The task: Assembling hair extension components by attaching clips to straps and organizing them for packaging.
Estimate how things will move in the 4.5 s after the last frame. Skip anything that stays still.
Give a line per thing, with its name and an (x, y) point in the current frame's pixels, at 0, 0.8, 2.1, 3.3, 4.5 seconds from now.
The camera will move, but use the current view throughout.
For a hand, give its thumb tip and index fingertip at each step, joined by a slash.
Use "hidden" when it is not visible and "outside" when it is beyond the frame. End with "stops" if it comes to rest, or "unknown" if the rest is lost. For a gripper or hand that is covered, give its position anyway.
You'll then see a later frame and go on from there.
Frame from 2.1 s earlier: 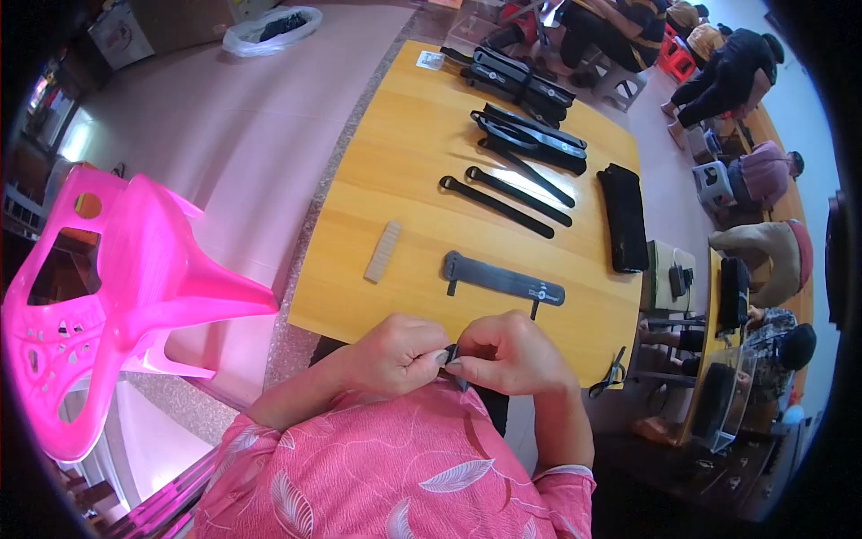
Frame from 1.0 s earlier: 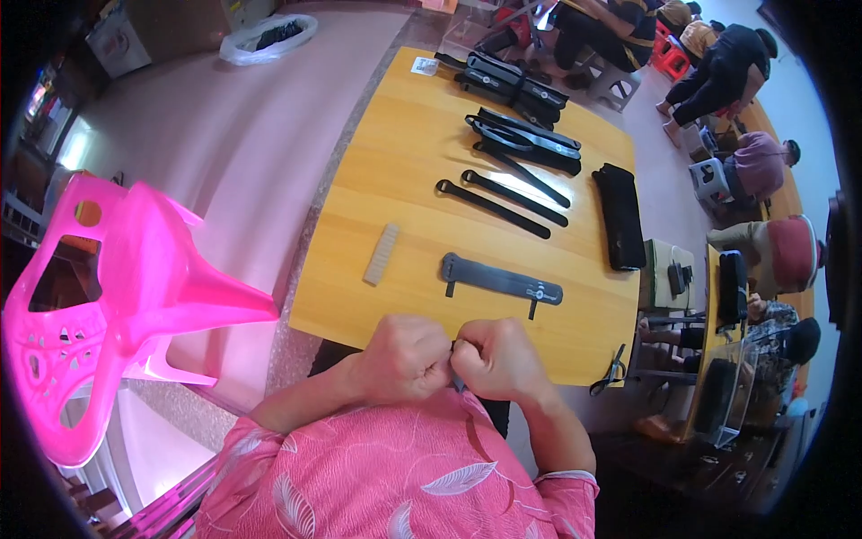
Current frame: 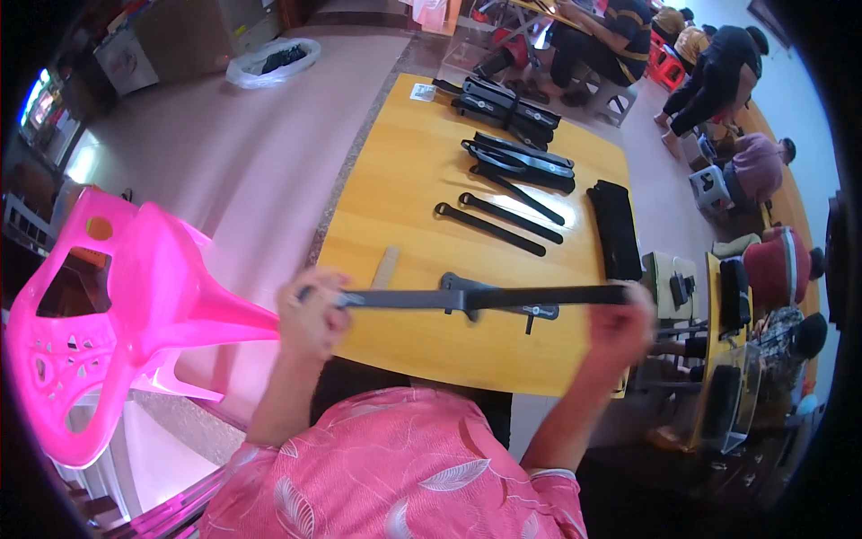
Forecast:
black hook-and-loop strap with logo: (397, 299) (390, 220) (384, 225) stops
black hook-and-loop strap with logo: (552, 295) (522, 370) (483, 337) (464, 337) (464, 343)
black hook-and-loop strap with logo: (552, 295) (520, 371) (483, 337) (464, 338) (446, 346)
left hand: (328, 282)/(339, 281) (377, 293)/(367, 253) (475, 350)/(480, 338) (454, 342)/(453, 341) (427, 316)/(427, 327)
right hand: (623, 311)/(622, 316) (558, 374)/(560, 381) (486, 342)/(482, 350) (470, 343)/(468, 344) (474, 352)/(475, 358)

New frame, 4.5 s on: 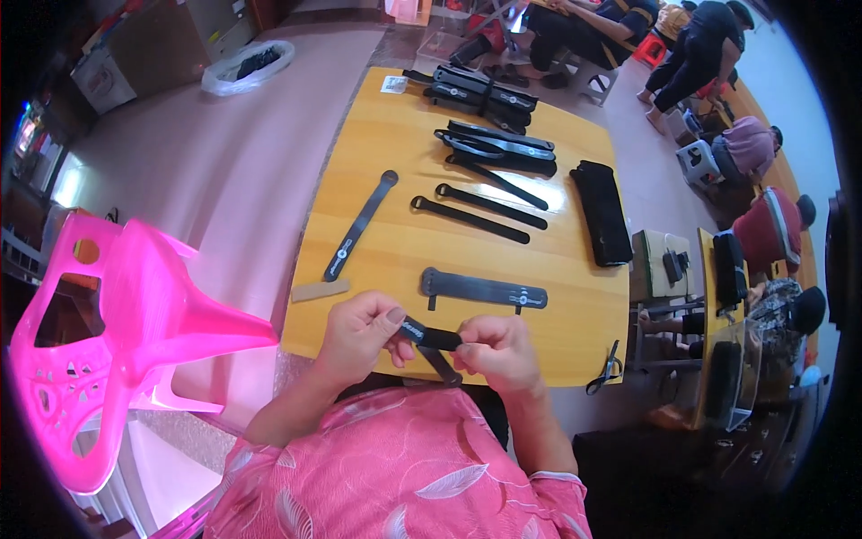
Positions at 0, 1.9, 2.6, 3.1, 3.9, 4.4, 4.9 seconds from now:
black hook-and-loop strap with logo: (444, 342) (577, 253) stops
black hook-and-loop strap with logo: (426, 346) (476, 321) (456, 349) (479, 322) (483, 300) stops
left hand: (404, 317)/(406, 329) (439, 369)/(444, 360) (415, 323)/(423, 317) (408, 311)/(408, 309) (421, 297)/(419, 292) stops
right hand: (456, 351)/(457, 357) (499, 350)/(482, 341) (493, 377)/(497, 389) (539, 337)/(533, 338) (548, 310)/(545, 315) stops

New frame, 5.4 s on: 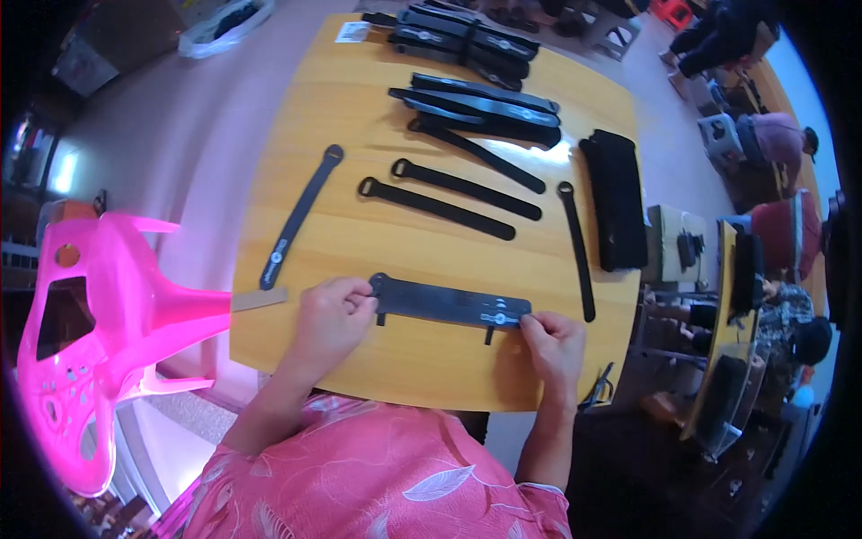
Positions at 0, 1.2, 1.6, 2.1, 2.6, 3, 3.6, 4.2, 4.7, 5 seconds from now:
black hook-and-loop strap with logo: (579, 251) (579, 251) (579, 251) (579, 251) (583, 238) (492, 304) (416, 358) (443, 326) (445, 321) (448, 321)
left hand: (372, 302)/(369, 292) (372, 301)/(368, 291) (358, 300)/(345, 297) (398, 347)/(399, 312) (378, 347)/(381, 320) (388, 348)/(391, 317) (351, 326)/(357, 323) (374, 312)/(374, 306) (374, 309)/(370, 306) (369, 305)/(366, 305)
right hand: (529, 320)/(525, 325) (523, 320)/(526, 329) (530, 323)/(544, 314) (497, 347)/(506, 321) (585, 281)/(592, 279) (541, 360)/(537, 355) (499, 375)/(492, 369) (530, 328)/(527, 323) stops

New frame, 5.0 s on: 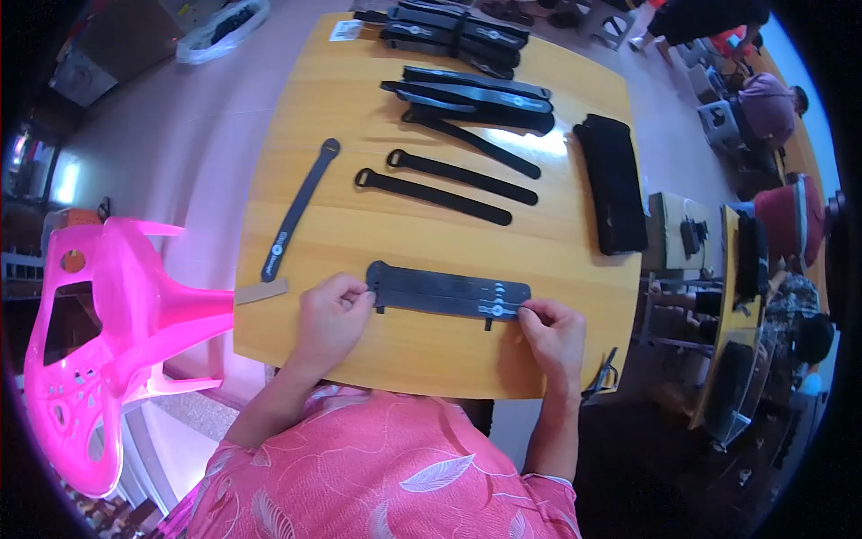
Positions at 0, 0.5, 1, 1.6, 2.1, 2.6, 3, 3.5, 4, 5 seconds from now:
black hook-and-loop strap with logo: (444, 305) (448, 304) (445, 305) (396, 333) (396, 333) (396, 333) (396, 333) (396, 333) hidden hidden
black hook-and-loop strap with logo: (435, 195) (435, 195) (435, 195) (435, 195) (435, 195) (415, 191) (407, 219) (443, 334) (443, 311) (445, 310)
left hand: (369, 295)/(366, 294) (370, 299)/(365, 298) (370, 297)/(365, 296) (357, 303)/(344, 279) (407, 326)/(394, 282) (362, 202)/(376, 181) (353, 235)/(366, 222) (366, 325)/(370, 314) (372, 305)/(371, 300) (367, 300)/(364, 301)
right hand: (526, 311)/(525, 308) (526, 307)/(524, 308) (526, 307)/(526, 311) (528, 315)/(537, 303) (490, 337)/(517, 292) (451, 242)/(453, 207) (457, 239)/(453, 226) (531, 340)/(530, 340) (531, 317)/(527, 319) (527, 315)/(524, 318)

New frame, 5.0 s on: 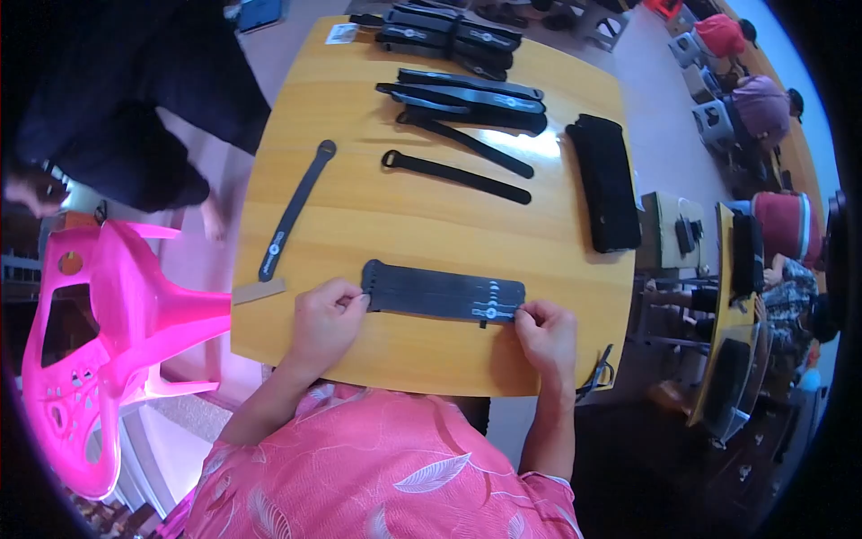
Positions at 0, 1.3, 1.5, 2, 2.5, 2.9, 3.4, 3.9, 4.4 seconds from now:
black hook-and-loop strap with logo: (442, 307) (440, 306) (438, 309) (428, 320) (428, 320) (428, 320) (428, 320) (428, 320) hidden
black hook-and-loop strap with logo: (458, 175) (458, 175) (458, 175) (458, 175) (458, 175) (453, 175) (420, 299) (445, 326) (445, 311)
left hand: (365, 299)/(361, 299) (366, 298)/(361, 299) (367, 299)/(356, 302) (349, 289)/(341, 277) (444, 328)/(440, 274) (387, 166)/(398, 153) (346, 298)/(345, 289) (367, 326)/(368, 319) (371, 305)/(369, 295)
right hand: (522, 312)/(519, 315) (523, 309)/(523, 314) (523, 310)/(527, 315) (520, 311)/(537, 295) (444, 337)/(476, 281) (456, 328)/(478, 284) (495, 333)/(493, 310) (523, 329)/(517, 326) (530, 324)/(527, 325)

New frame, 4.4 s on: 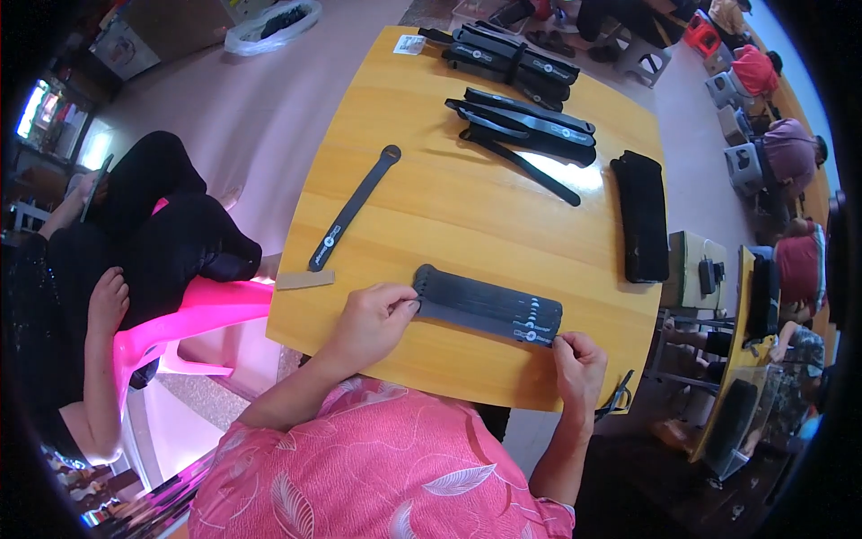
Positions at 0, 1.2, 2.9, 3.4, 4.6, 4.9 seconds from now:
black hook-and-loop strap with logo: (353, 206) (353, 206) (353, 206) (353, 206) (360, 194) (486, 267)
black hook-and-loop strap with logo: (482, 322) (491, 322) (493, 322) (485, 334) (387, 395) (387, 395)
left hand: (414, 308)/(413, 298) (407, 310)/(404, 302) (409, 304)/(407, 300) (409, 303)/(394, 302) (342, 221)/(331, 214) (407, 299)/(410, 288)
right hand: (559, 343)/(556, 343) (556, 336)/(551, 341) (552, 333)/(551, 340) (552, 331)/(557, 334) (623, 306)/(605, 283) (471, 307)/(463, 292)

